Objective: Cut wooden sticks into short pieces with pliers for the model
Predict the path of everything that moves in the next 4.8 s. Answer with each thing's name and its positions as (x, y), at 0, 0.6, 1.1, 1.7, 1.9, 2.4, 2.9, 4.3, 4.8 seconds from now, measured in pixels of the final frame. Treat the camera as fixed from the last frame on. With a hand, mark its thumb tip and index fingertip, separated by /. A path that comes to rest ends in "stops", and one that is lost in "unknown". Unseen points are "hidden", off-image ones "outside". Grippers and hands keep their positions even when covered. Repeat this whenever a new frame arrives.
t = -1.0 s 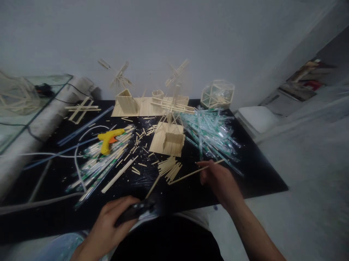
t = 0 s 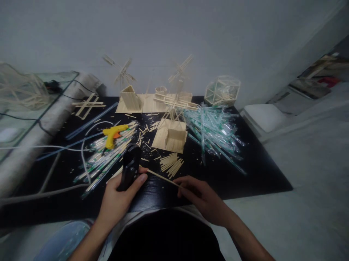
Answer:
black cutting pliers: (130, 167) (141, 168) (145, 170) (148, 174) (148, 175) (151, 175) (159, 178) (159, 178) (151, 179)
thin wooden stick: (164, 178) (168, 183) (170, 184) (171, 178) (171, 178) (175, 173) hidden hidden hidden
left hand: (144, 175)/(142, 172) (154, 177)/(151, 180) (159, 178)/(159, 179) (154, 180)/(154, 181) (153, 183)/(152, 177) (155, 182)/(153, 175) (157, 187)/(157, 179) (156, 182)/(150, 190) (151, 178)/(143, 193)
right hand: (181, 188)/(173, 184) (176, 190)/(168, 195) (173, 192)/(165, 187) (171, 180)/(167, 177) (171, 179)/(169, 176) (174, 176)/(169, 175) (170, 175)/(172, 176) (166, 175)/(170, 178) (162, 172)/(165, 175)

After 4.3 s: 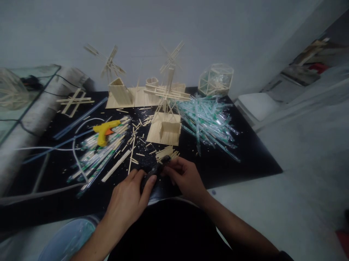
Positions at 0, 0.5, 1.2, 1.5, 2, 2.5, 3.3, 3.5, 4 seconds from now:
black cutting pliers: (155, 171) (147, 173) (130, 174) (105, 172) (94, 174) (127, 152) (126, 157) (129, 159) (125, 160)
thin wooden stick: hidden hidden (162, 171) (148, 173) (136, 179) (143, 164) stops
left hand: (152, 175)/(147, 183) (147, 172)/(140, 187) (147, 182)/(145, 180) (133, 176)/(130, 175) (122, 174)/(119, 176) (139, 161)/(136, 158) (140, 161)/(140, 160) (142, 162)/(141, 162) (137, 166)/(138, 162)
right hand: (162, 168)/(166, 170) (157, 166)/(161, 168) (182, 155)/(185, 159) (176, 162)/(179, 159) (172, 163)/(178, 153) (150, 170)/(148, 169) (147, 170)/(144, 171) stops

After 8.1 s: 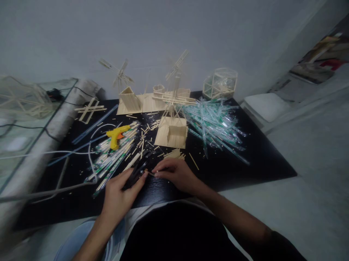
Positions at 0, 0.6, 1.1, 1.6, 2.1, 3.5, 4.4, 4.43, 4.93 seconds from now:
black cutting pliers: (139, 170) (148, 173) (144, 169) (138, 171) (141, 177) (132, 177) (148, 185) (148, 185) (136, 171)
thin wooden stick: (152, 174) (152, 173) (150, 170) (150, 171) (150, 170) (146, 173) (169, 181) stops
left hand: (145, 176)/(144, 176) (149, 179)/(149, 176) (149, 175)/(148, 175) (145, 176)/(143, 174) (134, 188)/(131, 177) (131, 182)/(128, 176) (155, 181)/(149, 192) (155, 181)/(148, 192) (143, 173)/(133, 177)
right hand: (154, 175)/(153, 173) (154, 175)/(149, 176) (154, 174)/(150, 175) (153, 175)/(151, 173) (154, 174)/(151, 174) (169, 164)/(167, 162) (168, 185)/(168, 186) (167, 184)/(167, 185) (168, 179)/(170, 180)

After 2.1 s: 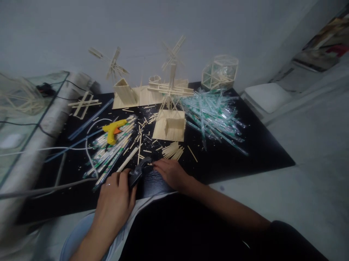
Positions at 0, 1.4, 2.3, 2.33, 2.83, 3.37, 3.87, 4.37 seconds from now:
black cutting pliers: (140, 170) (131, 171) (147, 178) (147, 178) (135, 165) (124, 158) (136, 168) (125, 171)
thin wooden stick: (148, 164) (144, 167) (168, 174) (168, 174) (170, 172) (161, 165) (152, 160) (152, 160)
thin wooden stick: (140, 149) (140, 149) (140, 149) (140, 149) (140, 149) (135, 149) (143, 158) (192, 140)
left hand: (133, 182)/(130, 171) (129, 176)/(127, 170) (154, 174)/(148, 185) (153, 174)/(148, 185) (142, 167)/(132, 171) (137, 165)/(133, 175) (150, 172)/(145, 183) (131, 172)/(136, 168)
right hand: (153, 168)/(150, 167) (168, 157)/(166, 155) (166, 177)/(166, 178) (166, 177)/(166, 178) (166, 172)/(168, 173) (161, 170)/(156, 162) (150, 186)/(145, 185) (225, 158)/(218, 159)

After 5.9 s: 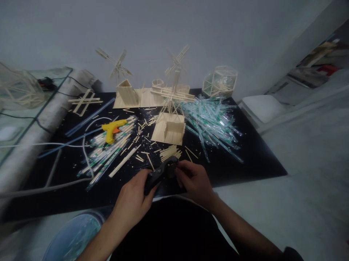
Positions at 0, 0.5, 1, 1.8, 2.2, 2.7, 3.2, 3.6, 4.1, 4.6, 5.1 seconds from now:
black cutting pliers: (159, 174) (159, 173) (158, 173) (157, 173) (157, 173) (157, 173) (159, 173) (158, 173) (153, 177) (153, 171) (156, 172)
left hand: (155, 182)/(155, 177) (154, 182)/(153, 183) (148, 182)/(150, 182) (150, 182)/(153, 178) (152, 182)/(154, 174) (153, 183)/(154, 174) (149, 184)/(151, 183) (148, 185)/(150, 186) (154, 180)/(154, 184) (146, 180)/(146, 174) (144, 183)/(146, 180)
right hand: (173, 169)/(172, 176) (174, 168)/(170, 175) (172, 167)/(170, 176) (172, 169)/(168, 177) (172, 167)/(169, 175) (171, 168)/(166, 170) (172, 167)/(168, 175) (171, 168)/(169, 175) (169, 166)/(167, 175) (169, 165)/(165, 173) (169, 167)/(167, 178)

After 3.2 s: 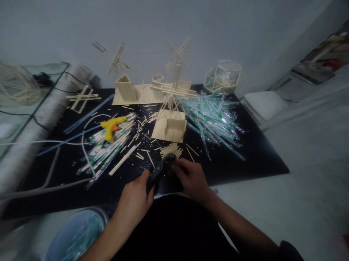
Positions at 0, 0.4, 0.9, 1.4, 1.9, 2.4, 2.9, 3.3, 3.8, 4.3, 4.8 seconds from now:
black cutting pliers: (159, 171) (158, 171) (154, 175) (153, 169) (157, 170) (139, 162) (152, 170) (150, 177) (107, 162) (108, 150) (129, 141)
thin wooden stick: (151, 159) (151, 159) (151, 159) (151, 159) (151, 159) (151, 159) (151, 159) (151, 159) (151, 159) (142, 156) (150, 161)
thin wooden stick: hidden hidden hidden hidden hidden (178, 184) (182, 193) (173, 206) (124, 166) (123, 157) (146, 148)
left hand: (149, 182)/(151, 181) (149, 183)/(150, 184) (155, 178)/(155, 182) (147, 178)/(147, 172) (145, 181)/(146, 178) (151, 171)/(143, 189) (162, 179)/(158, 184) (169, 194)/(166, 186) (134, 171)/(130, 171) (129, 160)/(124, 163) (147, 152)/(143, 149)
right hand: (172, 166)/(169, 173) (172, 166)/(169, 174) (170, 165)/(168, 174) (170, 163)/(166, 171) (170, 165)/(168, 177) (168, 166)/(163, 162) (171, 162)/(176, 161) (169, 159)/(167, 159) (150, 170)/(148, 168) (156, 166)/(147, 162) (150, 164)/(151, 163)

